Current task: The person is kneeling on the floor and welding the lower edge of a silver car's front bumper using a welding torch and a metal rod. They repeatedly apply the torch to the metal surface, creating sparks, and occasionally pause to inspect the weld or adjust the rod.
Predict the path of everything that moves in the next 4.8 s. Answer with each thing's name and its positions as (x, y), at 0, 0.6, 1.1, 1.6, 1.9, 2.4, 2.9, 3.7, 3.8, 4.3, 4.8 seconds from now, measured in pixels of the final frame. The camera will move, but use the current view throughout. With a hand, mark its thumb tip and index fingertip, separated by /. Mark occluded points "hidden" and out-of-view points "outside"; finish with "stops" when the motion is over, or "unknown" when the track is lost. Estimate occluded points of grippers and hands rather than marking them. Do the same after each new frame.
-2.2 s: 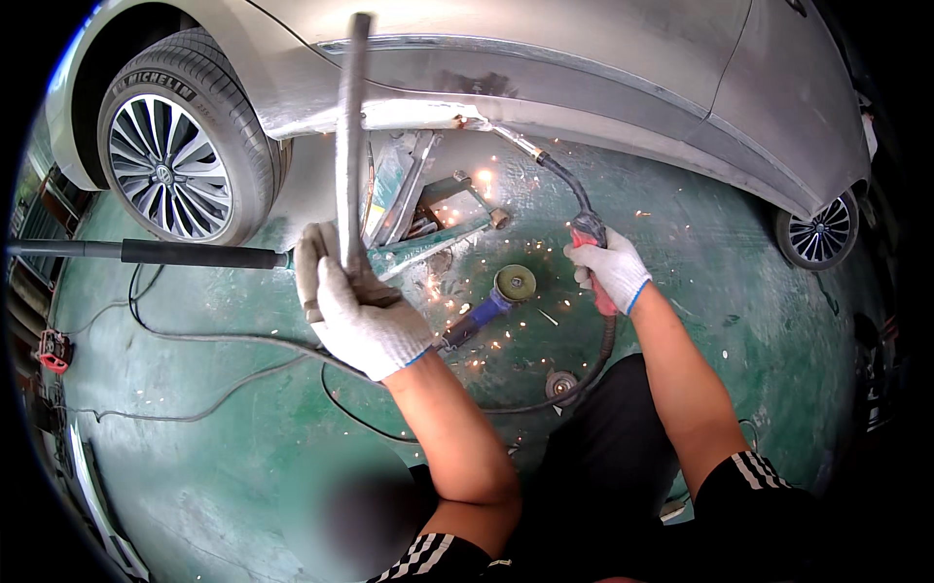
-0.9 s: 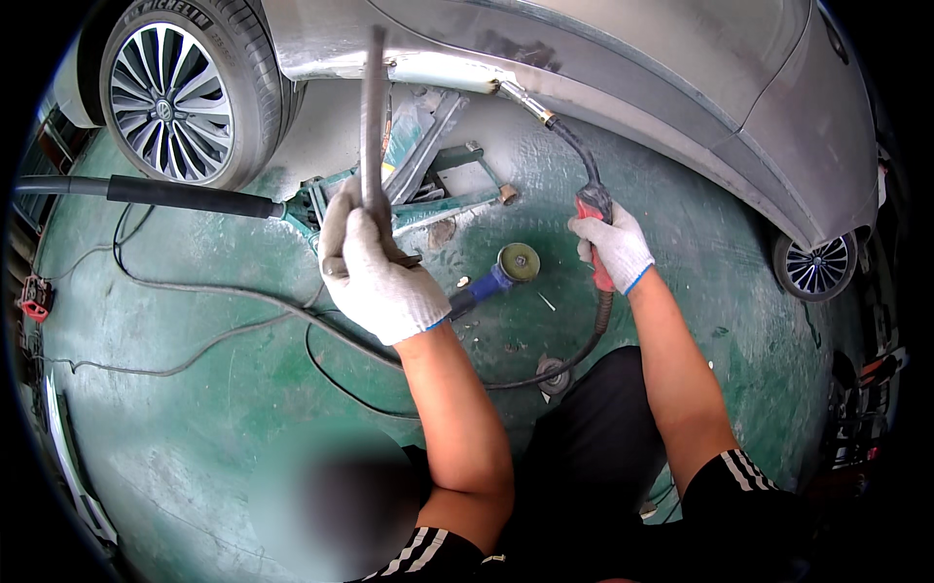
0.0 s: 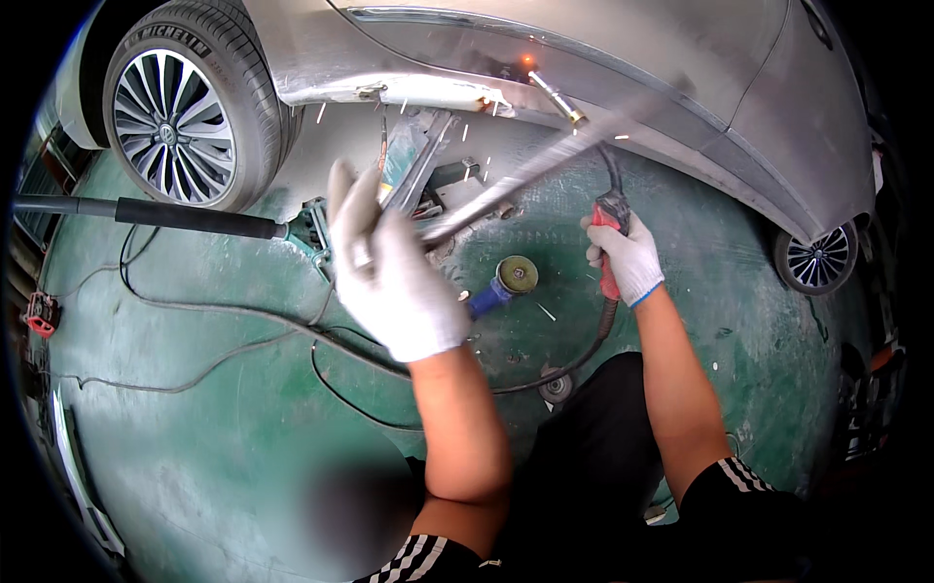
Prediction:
welding torch with red handle: (613, 204) (587, 221) (571, 233) (567, 236) (565, 238) (547, 251) (572, 277) (533, 310) (534, 308) (478, 276) (463, 266)
long steel rod tool: (525, 175) (368, 217) (399, 198) (431, 181) (420, 183) (388, 214) (380, 187) (381, 193) (377, 197) (328, 185) (355, 187)
left hand: (391, 217)/(367, 176) (355, 263)/(359, 263) (371, 249)/(375, 253) (405, 229)/(403, 242) (398, 233)/(399, 240) (372, 258)/(374, 261) (354, 235)/(367, 241) (339, 235)/(352, 232) (329, 238)/(341, 236) (279, 261)/(287, 251) (315, 224)/(324, 216)
right hand: (594, 230)/(595, 219) (576, 250)/(576, 238) (563, 259)/(566, 252) unknown

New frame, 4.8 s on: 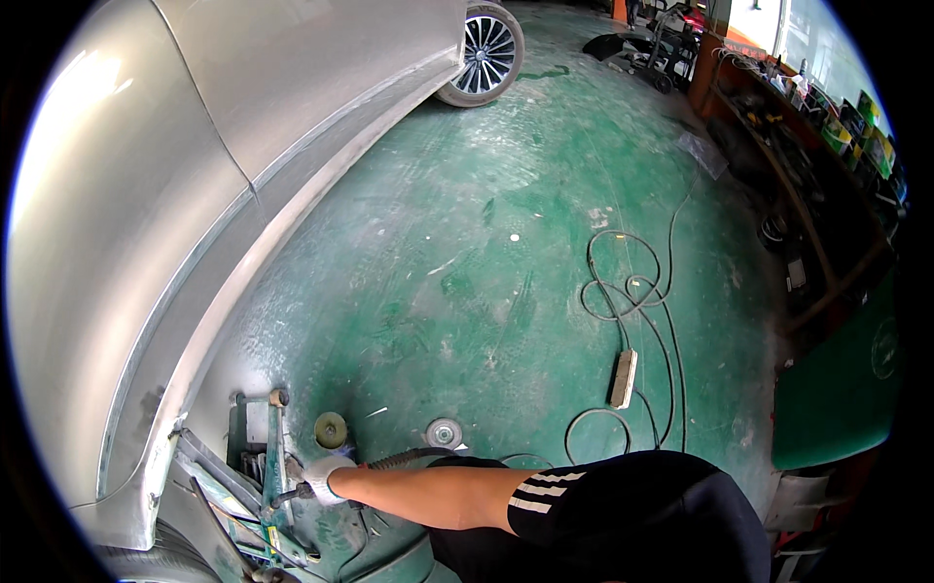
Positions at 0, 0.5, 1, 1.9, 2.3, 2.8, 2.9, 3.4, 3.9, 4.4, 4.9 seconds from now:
welding torch with red handle: (302, 491) (294, 480) (299, 499) (318, 504) (319, 500) (323, 502) (323, 503) (322, 507) (335, 510) (338, 512) (344, 509)
long steel rod tool: (223, 533) (227, 491) (232, 511) (229, 519) (227, 511) (224, 513) (223, 514) (223, 516) (225, 518) (227, 506) (232, 513)
left hand: (247, 573)/(242, 564) (257, 540)/(257, 528) (263, 546)/(264, 540) (271, 558)/(266, 546) (269, 545)/(263, 536) (266, 545)/(261, 538) (265, 545)/(260, 538) (265, 551)/(259, 540) (264, 552)/(258, 537) (268, 538)/(260, 527) (274, 548)/(265, 535)
right hand: (321, 492)/(319, 486) (318, 482)/(321, 475) (320, 508)/(320, 492) (325, 521)/(328, 500) (329, 517)/(333, 497) (334, 519)/(338, 499) (336, 521)/(338, 501) (334, 524)/(338, 504) (345, 527)/(350, 506) (351, 527)/(355, 509) (356, 526)/(361, 507)

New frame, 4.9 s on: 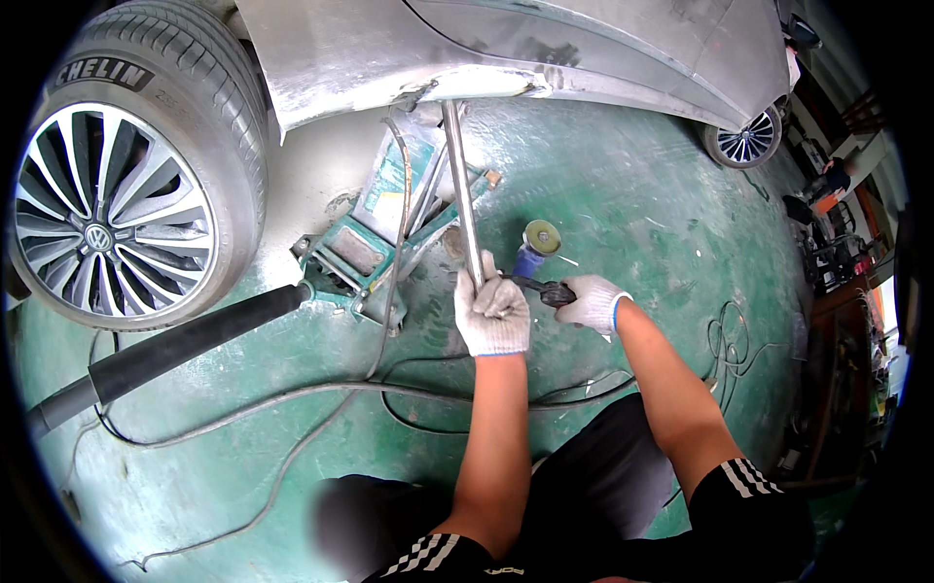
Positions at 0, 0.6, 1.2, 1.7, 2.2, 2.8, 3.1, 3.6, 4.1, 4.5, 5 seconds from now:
long steel rod tool: (463, 200) (453, 191) (454, 188) (474, 188) (482, 195) (498, 193) (512, 187) (514, 178) (491, 193) (463, 184) (455, 190)
left hand: (455, 271)/(473, 249) (448, 258)/(466, 237) (447, 260)/(464, 243) (459, 257)/(482, 246) (467, 257)/(486, 245) (484, 251)/(505, 245) (496, 248)/(520, 241) (497, 235)/(524, 224) (475, 256)/(493, 244) (456, 259)/(474, 242) (447, 258)/(470, 242)

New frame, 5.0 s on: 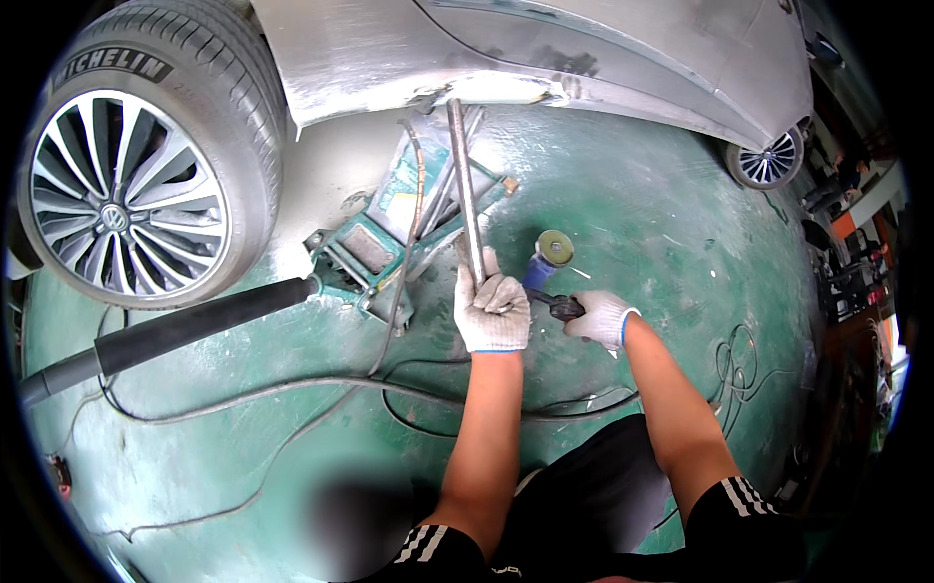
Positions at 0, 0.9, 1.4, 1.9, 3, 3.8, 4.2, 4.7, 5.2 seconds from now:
welding torch with red handle: (563, 308) (546, 278) (602, 289) (576, 288) (642, 242) (599, 206) (597, 214) (568, 218) (555, 218)
long steel rod tool: (466, 195) (455, 200) (470, 197) (464, 194) (468, 193) (474, 187) (470, 193) (456, 201) (446, 207)
left hand: (453, 263)/(477, 248) (438, 266)/(462, 254) (450, 268)/(465, 257) (445, 266)/(459, 252) (455, 270)/(468, 257) (462, 267)/(477, 255) (455, 272)/(473, 258) (436, 266)/(460, 243) (432, 266)/(455, 246)
right hand: (569, 328)/(572, 319) (554, 297)/(563, 286) (594, 312)/(603, 302) (575, 309)/(581, 297) (624, 267)/(629, 254) (579, 229)/(588, 218) (577, 237)/(588, 220) (558, 239)/(573, 217) (550, 240)/(566, 213)

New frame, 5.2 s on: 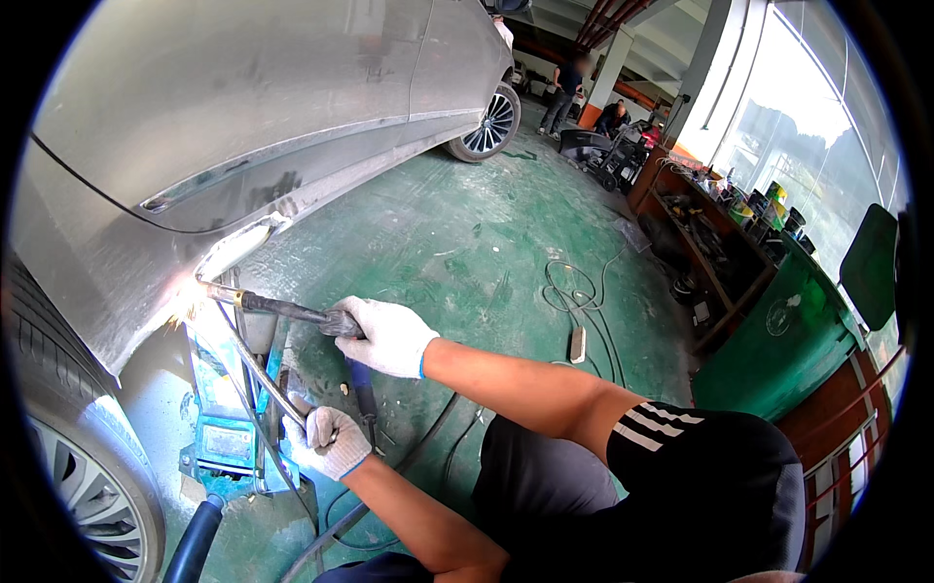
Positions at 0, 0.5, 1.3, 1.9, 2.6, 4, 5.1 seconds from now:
welding torch with red handle: (336, 324) (394, 309) (402, 324) (399, 321) (400, 322) (362, 310) (343, 331)
long steel rod tool: (257, 369) (280, 367) (261, 355) (257, 358) (259, 353) (266, 346) (271, 351)
left hand: (283, 421)/(286, 394) (293, 415)/(301, 396) (291, 414)/(296, 396) (288, 417)/(288, 400) (290, 413)/(292, 395) (302, 406)/(303, 394) (298, 407)/(302, 399)
right hand: (344, 343)/(342, 313) (388, 329)/(389, 300) (405, 340)/(404, 321) (400, 340)/(399, 322) (398, 341)/(399, 322) (357, 333)/(358, 305) (342, 349)/(341, 323)

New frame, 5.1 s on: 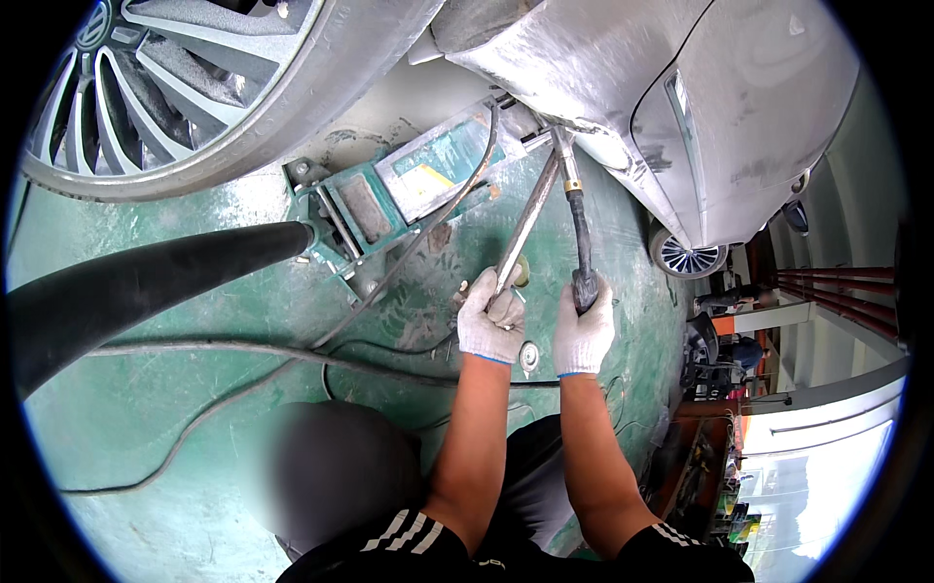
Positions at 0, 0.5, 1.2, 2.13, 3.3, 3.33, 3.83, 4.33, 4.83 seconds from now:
welding torch with red handle: (585, 281) (590, 281) (593, 282) (552, 273) (588, 313) (597, 324) (581, 333) (581, 330) (567, 314)
long steel rod tool: (527, 222) (526, 223) (533, 223) (492, 213) (512, 213) (519, 219) (522, 212) (506, 214) (473, 259)
left hand: (484, 273)/(497, 274) (487, 273)/(500, 269) (492, 273)/(505, 260) (456, 260)/(481, 251) (472, 271)/(497, 265) (475, 271)/(497, 265) (477, 270)/(502, 265) (464, 267)/(481, 262) (438, 285)/(449, 287)
right hand: (571, 289)/(588, 274) (575, 288)/(593, 275) (578, 287)/(598, 275) (545, 297)/(575, 272) (583, 326)/(603, 310) (586, 329)/(606, 315) (571, 340)/(586, 326) (571, 340)/(585, 325) (569, 326)/(576, 310)

